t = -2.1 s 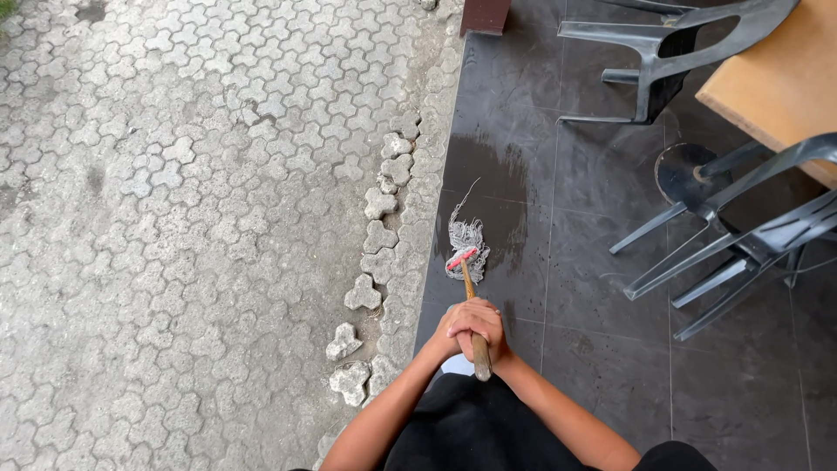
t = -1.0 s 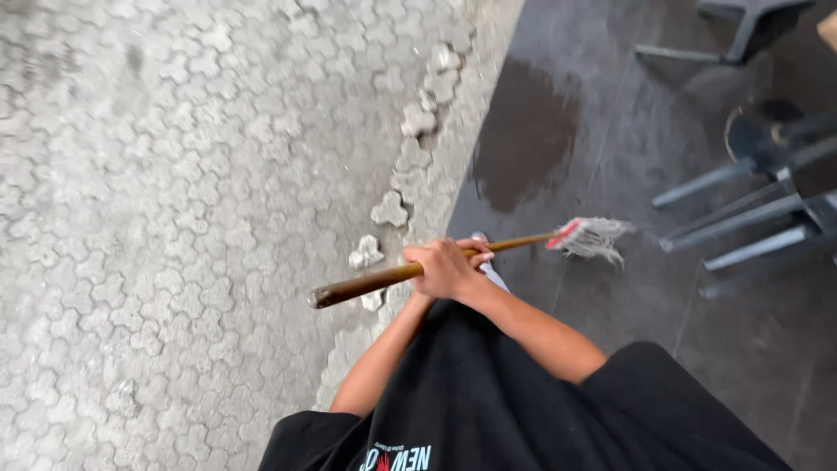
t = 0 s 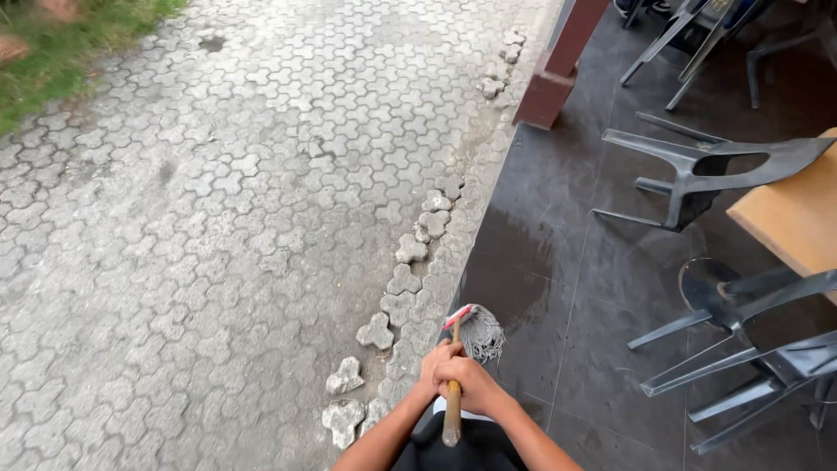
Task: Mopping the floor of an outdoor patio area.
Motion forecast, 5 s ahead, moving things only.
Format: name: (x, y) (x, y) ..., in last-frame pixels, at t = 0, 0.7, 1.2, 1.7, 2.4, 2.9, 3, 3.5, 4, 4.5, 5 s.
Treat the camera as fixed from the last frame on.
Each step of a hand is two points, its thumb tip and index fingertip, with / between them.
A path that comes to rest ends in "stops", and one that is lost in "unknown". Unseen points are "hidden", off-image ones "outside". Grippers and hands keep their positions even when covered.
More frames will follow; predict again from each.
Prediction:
string mop with wooden handle: (455, 344) (456, 379) (500, 335) (530, 251) (478, 334) (471, 394) (479, 390) (506, 289) (503, 254) (465, 353) (446, 409)
left hand: (462, 356)/(461, 355) (468, 403)/(460, 401) (508, 360)/(502, 359) (539, 272)/(537, 267) (483, 357)/(482, 355) (483, 439)/(485, 432) (487, 436)/(490, 429) (507, 322)/(505, 321) (510, 282)/(501, 285) (469, 381)/(471, 376) (455, 435)/(454, 430)
right hand: (440, 388)/(440, 385) (438, 444)/(430, 440) (502, 365)/(502, 365) (547, 252)/(545, 252) (472, 365)/(471, 364) (472, 464)/(468, 463) (477, 451)/(473, 450) (508, 321)/(506, 317) (490, 281)/(503, 283) (437, 406)/(456, 401) outside

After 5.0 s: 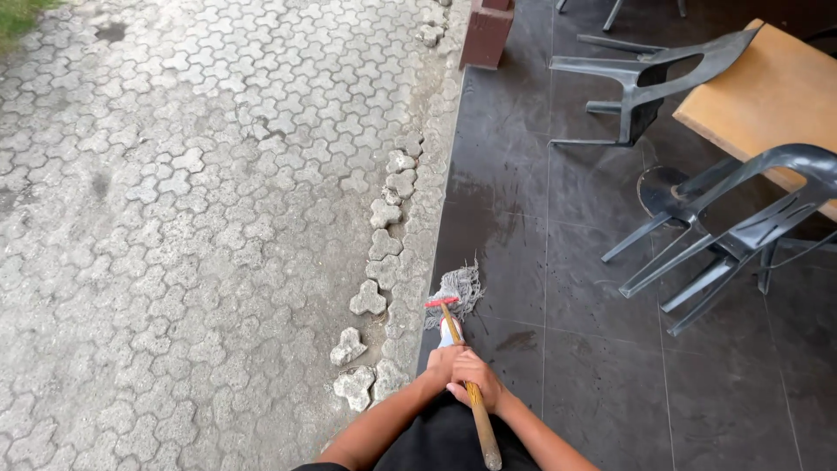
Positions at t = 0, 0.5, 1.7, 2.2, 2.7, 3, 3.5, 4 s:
string mop with wooden handle: (456, 339) (476, 303) (466, 322) (485, 321) (504, 240) (486, 270) (458, 385) (461, 384)
left hand: (467, 363)/(465, 359) (488, 331)/(486, 328) (479, 331)/(473, 329) (486, 350)/(489, 349) (507, 266)/(508, 263) (494, 297)/(486, 297) (465, 398)/(467, 393) (477, 413)/(477, 407)
right hand: (449, 389)/(456, 387) (490, 322)/(498, 330) (470, 327)/(474, 333) (496, 365)/(498, 367) (516, 266)/(521, 267) (491, 304)/(496, 308) (452, 432)/(461, 437) (465, 439)/(470, 444)

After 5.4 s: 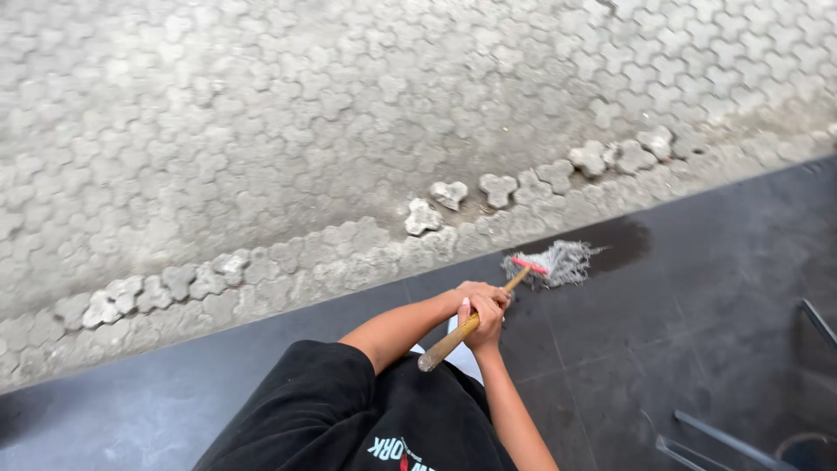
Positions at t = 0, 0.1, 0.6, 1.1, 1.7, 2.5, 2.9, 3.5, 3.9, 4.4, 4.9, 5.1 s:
string mop with wooden handle: (506, 289) (475, 297) (445, 324) (522, 307) (577, 270) (396, 330) (363, 363) (294, 425) (305, 397) (337, 356) (364, 349) (390, 343)
left hand: (491, 300)/(494, 302) (468, 305)/(471, 308) (436, 345)/(442, 337) (508, 345)/(507, 341) (553, 293)/(557, 295) (386, 350)/(391, 346) (354, 375)/(361, 376) (293, 424)/(297, 426) (300, 406)/(306, 404) (328, 363)/(337, 366) (363, 357)/(368, 356) (394, 347)/(392, 343)
right hand: (465, 300)/(467, 307) (429, 304)/(436, 313) (389, 345)/(399, 352) (482, 337)/(486, 345) (548, 277)/(554, 286) (327, 347)/(331, 351) (293, 386)/(298, 395) (196, 462)/outside (220, 424)/(220, 432) (269, 360)/(270, 370) (311, 346)/(315, 360) (348, 340)/(353, 355)

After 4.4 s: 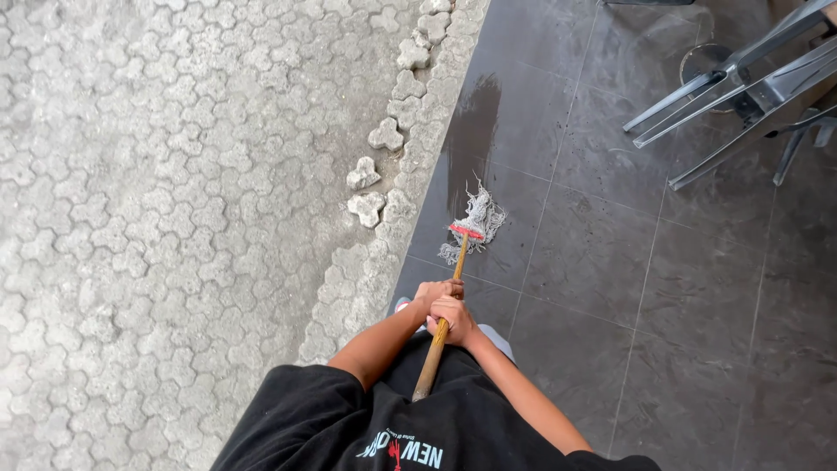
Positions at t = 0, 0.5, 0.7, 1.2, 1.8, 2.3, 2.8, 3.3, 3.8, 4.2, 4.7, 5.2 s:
string mop with wooden handle: (456, 277) (466, 247) (473, 227) (531, 223) (460, 255) (477, 232) (508, 171) (491, 152) (437, 209) (439, 267) (445, 312) (467, 204)
left hand: (454, 300)/(459, 297) (468, 263)/(469, 261) (474, 240)/(470, 241) (523, 227)/(521, 220) (464, 272)/(466, 267) (477, 257)/(475, 254) (498, 206)/(498, 200) (489, 184)/(485, 178) (443, 237)/(440, 225) (439, 299)/(442, 277) (453, 334)/(446, 315) (472, 235)/(467, 226)
right hand: (430, 318)/(439, 319) (443, 269)/(456, 272) (457, 239)/(470, 242) (514, 204)/(518, 219) (453, 293)/(466, 300) (467, 293)/(482, 297) (515, 222)/(526, 222) (487, 190)/(499, 188) (416, 272)/(425, 265) (423, 347)/(433, 341) (431, 405)/(443, 400) (459, 270)/(469, 264)

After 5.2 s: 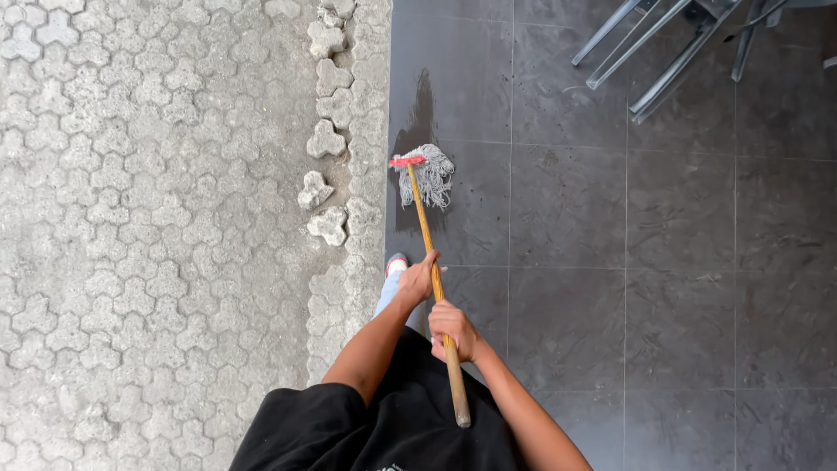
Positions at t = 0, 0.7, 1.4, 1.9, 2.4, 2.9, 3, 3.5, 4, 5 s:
string mop with wooden handle: (429, 246) (433, 170) (448, 391) (440, 369) (411, 226) (404, 206) (408, 222) (430, 352) (426, 434) outside
left hand: (443, 266)/(436, 254) (445, 200)/(439, 186) (467, 393)/(450, 378) (459, 369)/(446, 366) (434, 249)/(422, 243) (429, 228)/(418, 222) (433, 243)/(422, 236) (454, 357)/(438, 345) (445, 426)/(432, 412) outside
right hand: (437, 342)/(446, 336) (441, 222)/(446, 226) outside (461, 470)/outside (414, 298)/(419, 299) (404, 265)/(417, 272) (413, 285)/(424, 290) (443, 446)/(459, 451) outside outside

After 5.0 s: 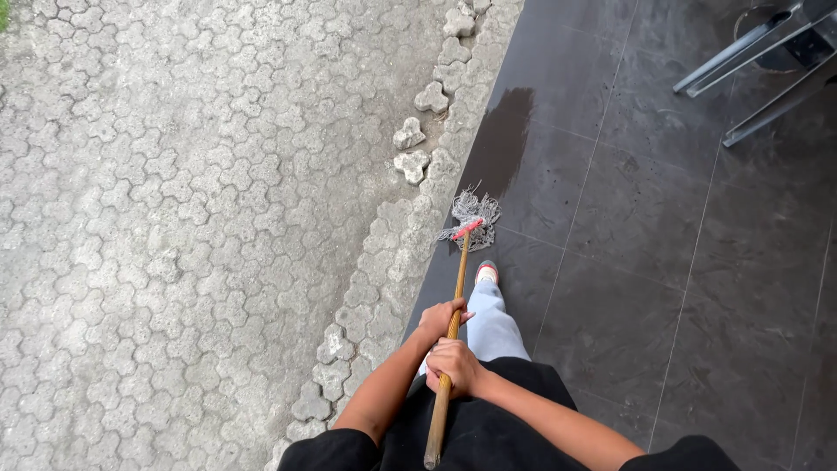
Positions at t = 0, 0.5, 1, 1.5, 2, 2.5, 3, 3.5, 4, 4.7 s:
string mop with wooden handle: (459, 294) (503, 205) (515, 191) (475, 261) (480, 266) (484, 247) (517, 181) (511, 173) (496, 210) (551, 148)
left hand: (474, 313)/(461, 312) (511, 235)/(499, 235) (525, 223)/(511, 225) (480, 283)/(476, 280) (497, 283)/(487, 281) (487, 268)/(487, 263) (526, 200)/(529, 189) (529, 212)/(516, 191) (514, 246)/(509, 245) (564, 173)/(557, 175)
right hand: (430, 373)/(442, 373) (490, 252)/(504, 252) (514, 224)/(529, 225) (452, 316)/(460, 317) (452, 325)/(467, 331) (477, 272)/(493, 278) (519, 179)/(532, 185) (502, 215)/(524, 219) (477, 266)/(496, 271) (556, 161)/(558, 162)

